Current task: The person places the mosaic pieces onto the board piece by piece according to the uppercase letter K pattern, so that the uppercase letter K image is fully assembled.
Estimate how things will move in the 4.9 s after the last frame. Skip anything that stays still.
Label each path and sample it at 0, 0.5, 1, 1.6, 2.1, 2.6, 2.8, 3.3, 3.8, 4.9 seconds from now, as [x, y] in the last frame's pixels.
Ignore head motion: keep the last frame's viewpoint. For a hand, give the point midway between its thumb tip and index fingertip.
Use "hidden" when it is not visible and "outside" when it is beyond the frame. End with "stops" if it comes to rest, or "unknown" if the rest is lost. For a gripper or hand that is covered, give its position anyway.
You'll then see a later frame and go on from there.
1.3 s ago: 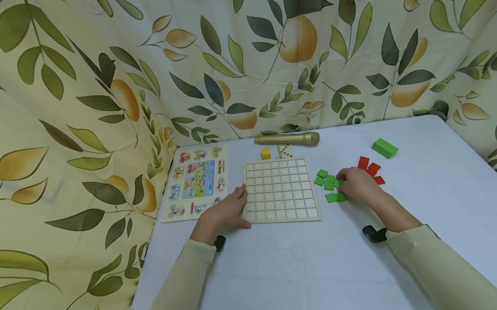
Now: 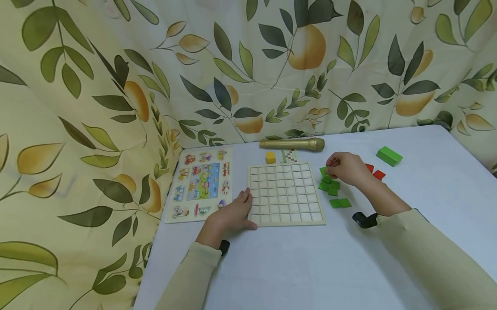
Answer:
green square mosaic tile: [324, 171] [293, 164] [270, 167] [261, 170] [260, 170] [260, 170] [261, 170] [265, 170] stops
right hand: [333, 169] [303, 162] [281, 164] [272, 168] [272, 169] [272, 169] [272, 168] [298, 164] [326, 170] [352, 203]

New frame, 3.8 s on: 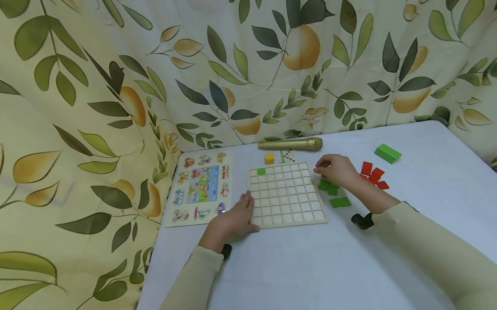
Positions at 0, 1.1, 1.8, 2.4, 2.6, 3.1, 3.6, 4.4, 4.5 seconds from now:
green square mosaic tile: [345, 201] [345, 200] [342, 191] [322, 172] [313, 170] [298, 167] [284, 167] [270, 175] [269, 176]
right hand: [324, 169] [351, 202] [352, 189] [331, 170] [322, 168] [308, 165] [294, 165] [280, 171] [278, 172]

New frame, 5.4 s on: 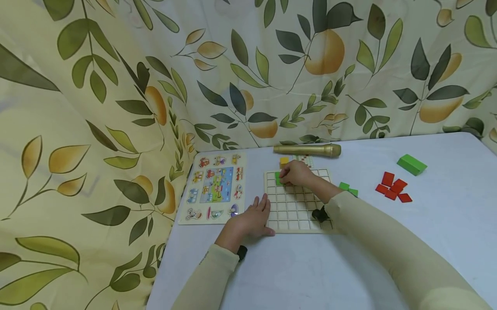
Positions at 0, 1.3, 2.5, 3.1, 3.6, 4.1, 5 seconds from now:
green square mosaic tile: [353, 192] [353, 192] [353, 192] [353, 193] [352, 190] [339, 179] [309, 180]
right hand: [289, 180] [308, 175] [363, 191] [363, 193] [362, 188] [349, 178] [319, 178]

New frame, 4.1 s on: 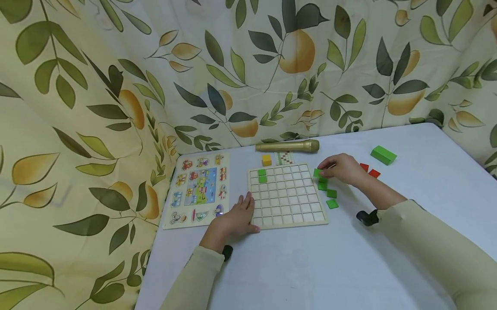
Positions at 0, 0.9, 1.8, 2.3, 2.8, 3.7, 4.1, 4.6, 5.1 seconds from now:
green square mosaic tile: [318, 173] [290, 175] [267, 183] [262, 186] stops
right hand: [326, 171] [299, 173] [277, 181] [271, 184] [272, 185] [308, 185] [323, 193] [335, 202] [337, 205]

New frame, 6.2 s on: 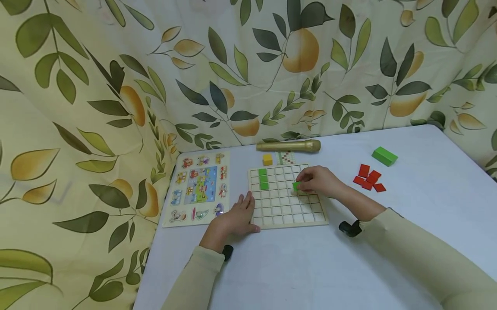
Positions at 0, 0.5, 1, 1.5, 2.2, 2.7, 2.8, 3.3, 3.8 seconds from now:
green square mosaic tile: [297, 186] [277, 188] [267, 193] stops
right hand: [305, 185] [287, 187] [277, 189] [274, 190] [274, 192] [277, 190] [281, 189] [306, 189] [326, 191]

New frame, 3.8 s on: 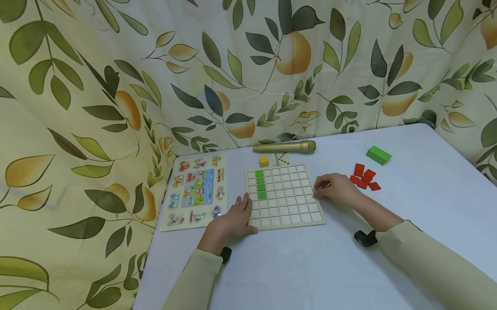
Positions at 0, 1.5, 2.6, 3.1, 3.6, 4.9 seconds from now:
green square mosaic tile: hidden [323, 189] [280, 196] [267, 200] [263, 203] [263, 204]
right hand: [322, 191] [329, 185] [290, 194] [278, 197] [273, 200] [272, 200]

